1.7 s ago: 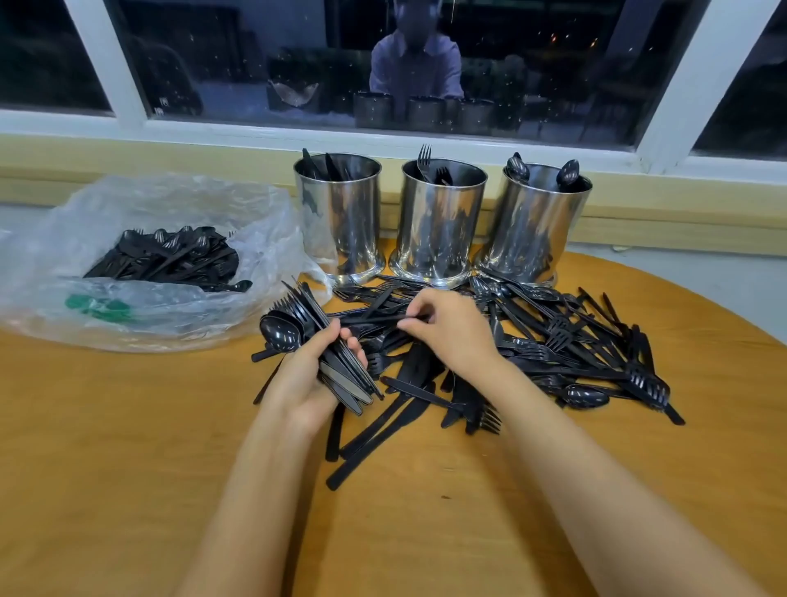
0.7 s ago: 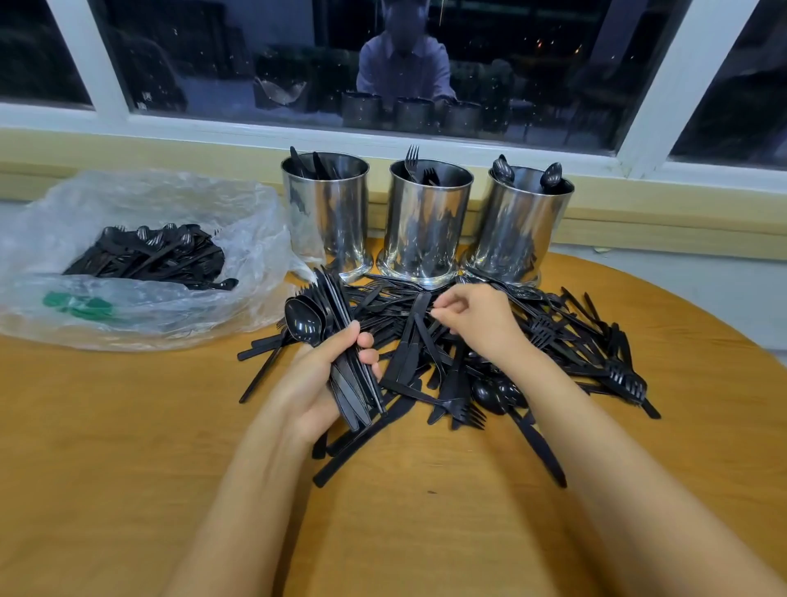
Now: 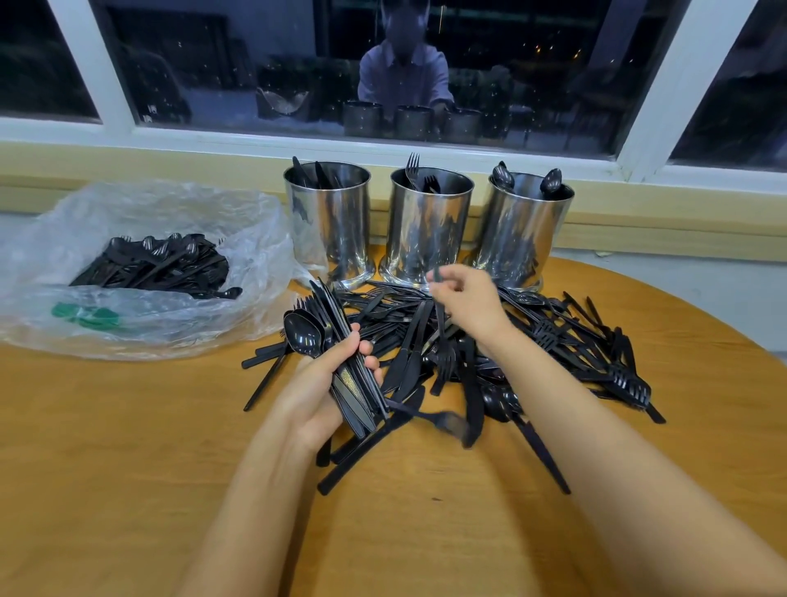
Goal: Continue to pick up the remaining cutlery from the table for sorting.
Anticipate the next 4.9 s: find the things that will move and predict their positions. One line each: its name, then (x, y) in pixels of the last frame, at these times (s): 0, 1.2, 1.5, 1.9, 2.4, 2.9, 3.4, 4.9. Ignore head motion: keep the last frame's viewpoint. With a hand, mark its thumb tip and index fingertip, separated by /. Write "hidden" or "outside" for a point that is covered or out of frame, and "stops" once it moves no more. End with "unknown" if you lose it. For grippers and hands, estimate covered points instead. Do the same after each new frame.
bundle of black plastic cutlery: (342, 359) (382, 357) (364, 353) (370, 357) (376, 359) (380, 357) (364, 354) (391, 359)
black plastic knife: (440, 326) (390, 342) hidden hidden hidden hidden hidden hidden
black plastic knife: hidden hidden (471, 397) (464, 400) (476, 336) (427, 324) hidden hidden
black plastic knife: hidden hidden (455, 392) (455, 392) (455, 392) (455, 392) (455, 392) (412, 343)
left hand: (368, 337)/(371, 324) (393, 321)/(410, 340) (369, 321)/(376, 331) (381, 323)/(394, 335) (389, 327)/(399, 338) (399, 335)/(410, 333) (372, 317)/(379, 330) (416, 332)/(436, 332)
right hand: (432, 285)/(428, 274) (415, 374)/(412, 368) (473, 345)/(469, 341) (454, 348)/(463, 329) (515, 312)/(523, 305) (472, 336)/(476, 330) (458, 341)/(452, 343) (438, 362)/(438, 371)

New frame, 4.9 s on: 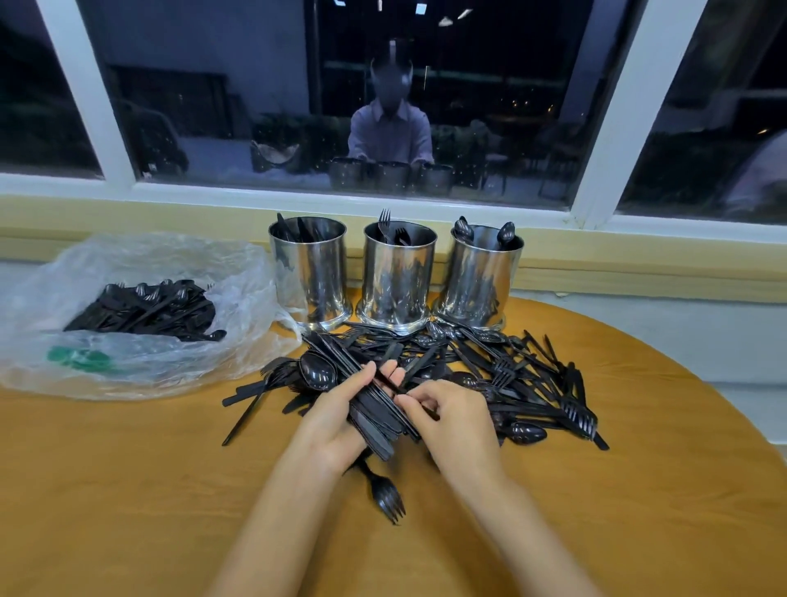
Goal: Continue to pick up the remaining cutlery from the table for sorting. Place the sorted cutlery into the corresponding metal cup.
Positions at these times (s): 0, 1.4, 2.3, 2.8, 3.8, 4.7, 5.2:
bundle of black plastic cutlery: (357, 394) (322, 404) (270, 376) (275, 345) (249, 300) (286, 304) (322, 318)
bunch of black plastic knives: hidden (398, 361) (388, 381) (366, 369) (317, 178) (302, 230) (302, 230)
left hand: (379, 369)/(397, 369) (355, 374)/(342, 370) (278, 338)/(295, 344) (306, 310)/(293, 336) (269, 264)/(263, 277) (310, 264)/(319, 275) (352, 280)/(372, 292)
right hand: (397, 395)/(398, 404) (393, 317)/(371, 328) (358, 342)/(346, 347) (334, 329)/(322, 338) (305, 147)/(299, 169) (289, 251)/(302, 261) (324, 259)/(327, 279)

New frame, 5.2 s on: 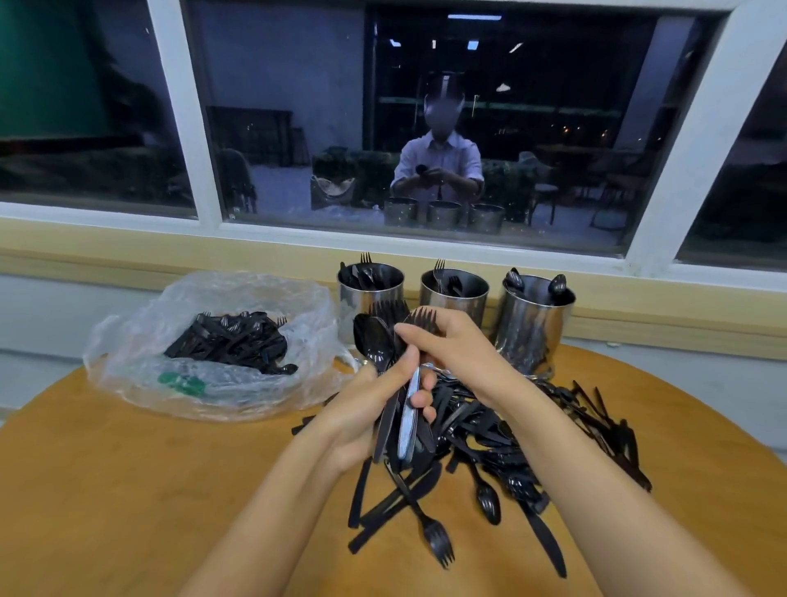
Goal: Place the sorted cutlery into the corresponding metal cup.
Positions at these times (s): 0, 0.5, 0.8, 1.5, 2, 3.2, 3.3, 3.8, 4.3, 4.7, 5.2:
bundle of black plastic cutlery: (393, 375) (389, 383) (375, 385) (389, 375) (404, 335) (580, 253) (575, 254) (524, 287) stops
bunch of black plastic forks: hidden (414, 377) (427, 370) (499, 258) (454, 269) (454, 286) stops
black plastic spoon and gathered cutlery: hidden hidden hidden hidden hidden hidden hidden hidden hidden (497, 353) (457, 399)
black plastic spoon: hidden hidden hidden hidden hidden hidden hidden hidden (550, 401) (556, 362) (524, 394)
left hand: (424, 349)/(440, 360) (414, 343)/(439, 363) (413, 346)/(407, 359) (402, 349)/(405, 361) (408, 313)/(416, 320) (469, 353)/(477, 349) (479, 356)/(487, 354) (525, 378)/(532, 367) (511, 397)/(514, 397) (501, 347)/(505, 351) (462, 380)/(466, 384)
right hand: (398, 325)/(400, 342) (402, 329)/(405, 357) (431, 325)/(415, 331) (496, 230)/(500, 242) (434, 267)/(440, 267) (597, 218)/(592, 222) (583, 224)/(578, 228) (557, 279)/(559, 267) (547, 403)/(545, 392) (552, 362)/(552, 363) (516, 381)/(516, 364)

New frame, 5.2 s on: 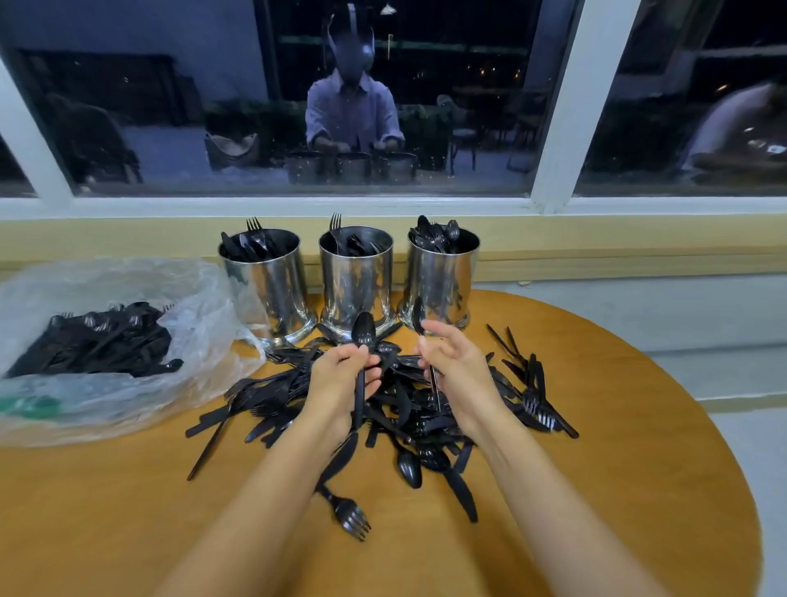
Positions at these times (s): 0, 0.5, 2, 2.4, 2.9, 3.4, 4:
black plastic spoon and gathered cutlery: (362, 367) (364, 407) (256, 406) (250, 397) (296, 416) (258, 396) (257, 403)
black plastic spoon: (427, 351) (379, 382) hidden hidden hidden hidden hidden
black plastic knife: hidden hidden (340, 419) (345, 401) (302, 389) (269, 376) (265, 384)
black plastic knife: hidden hidden hidden hidden hidden (336, 418) (369, 335)
left hand: (365, 346)/(370, 350) (361, 384)/(371, 394) (266, 389)/(279, 382) (265, 383)/(271, 381) (305, 390)/(332, 386) (268, 370)/(289, 362) (271, 376)/(289, 362)
right hand: (417, 339)/(418, 321) (369, 370)/(375, 380) (360, 379)/(338, 377) (371, 358)/(368, 355) (337, 416)/(338, 412) (353, 395)/(338, 389) (381, 347)/(373, 336)

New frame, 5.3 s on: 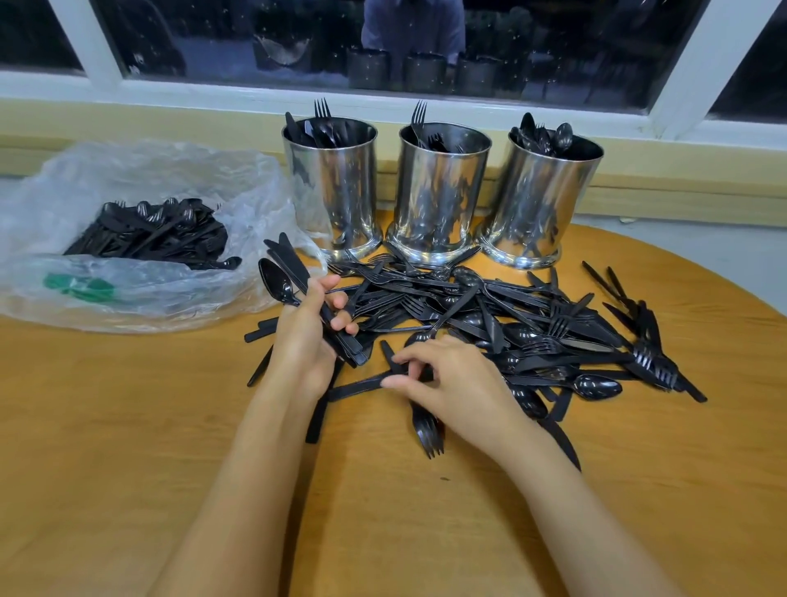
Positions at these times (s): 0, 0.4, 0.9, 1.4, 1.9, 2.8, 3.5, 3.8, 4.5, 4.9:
black plastic spoon and gathered cutlery: (314, 305) (319, 306) (366, 313) (369, 312) (400, 308) (401, 365) (322, 370) (251, 393) (265, 408) (266, 406)
black plastic fork: (412, 400) (427, 349) (455, 313) (413, 308) (406, 296) (390, 338) (272, 366) (234, 375) (247, 393) (246, 393)
black plastic knife: (375, 383) (375, 383) (375, 383) (375, 383) (375, 383) (375, 383) (375, 383) (386, 400) (409, 410) (428, 386)
left hand: (314, 277)/(340, 280) (320, 278)/(345, 282) (409, 296)/(394, 322) (402, 283)/(399, 302) (420, 298)/(424, 325) (427, 329)/(463, 364) (338, 359)/(369, 341) (267, 377)/(290, 354) (285, 390)/(308, 368) (286, 393)/(308, 370)
right hand: (381, 377)/(386, 354) (428, 344)/(411, 314) (454, 309)/(455, 306) (430, 326)/(429, 323) (401, 261)/(380, 222) (369, 257)/(394, 299) (396, 292)/(393, 300) (368, 386)/(359, 369) (377, 408)/(359, 405) (394, 363)/(371, 358)

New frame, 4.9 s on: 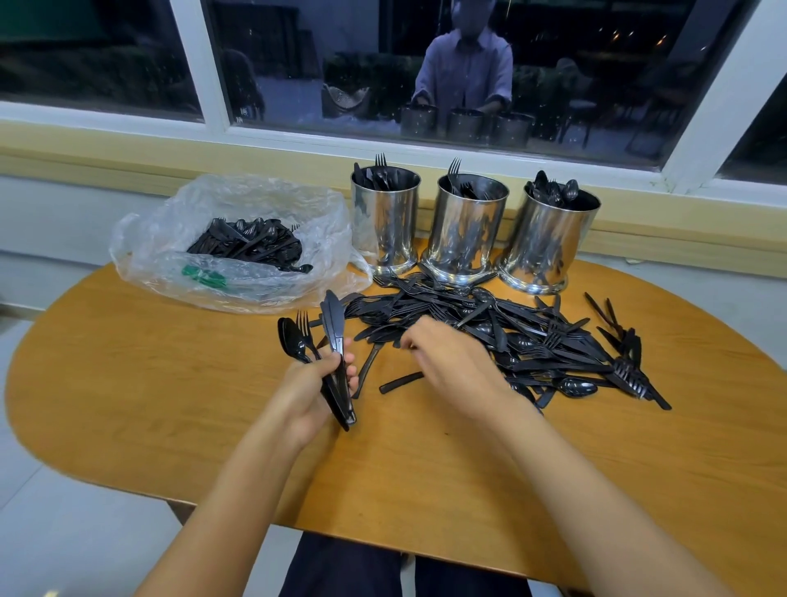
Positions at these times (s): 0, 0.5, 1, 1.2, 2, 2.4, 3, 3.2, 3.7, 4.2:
black plastic spoon and gathered cutlery: (328, 363) (361, 355) (326, 360) (322, 364) (359, 358) (356, 350) (366, 340) (376, 337) (386, 335) (360, 309)
black plastic knife: (437, 345) (382, 325) hidden hidden hidden hidden hidden hidden hidden hidden
black plastic knife: (416, 377) (418, 375) (419, 373) (416, 378) (373, 349) hidden hidden hidden hidden hidden
black plastic spoon: (448, 329) (448, 329) (448, 329) (448, 329) (448, 329) (448, 330) (454, 314) (445, 295) (391, 322) hidden
left hand: (342, 356)/(357, 343) (371, 345)/(386, 333) (333, 348)/(348, 336) (330, 353)/(345, 339) (368, 344)/(380, 335) (364, 337)/(373, 329) (375, 328)/(385, 319) (387, 322)/(397, 316) (399, 304)/(419, 325) (375, 295)/(381, 287)
right hand: (417, 344)/(402, 339) (410, 362)/(417, 358) (407, 382)/(397, 354) (405, 382)/(386, 362) (393, 370)/(397, 370) (453, 333)/(444, 328) (466, 307)/(471, 305) (459, 299)/(457, 309) (412, 339)/(407, 334) (429, 351)/(428, 332)

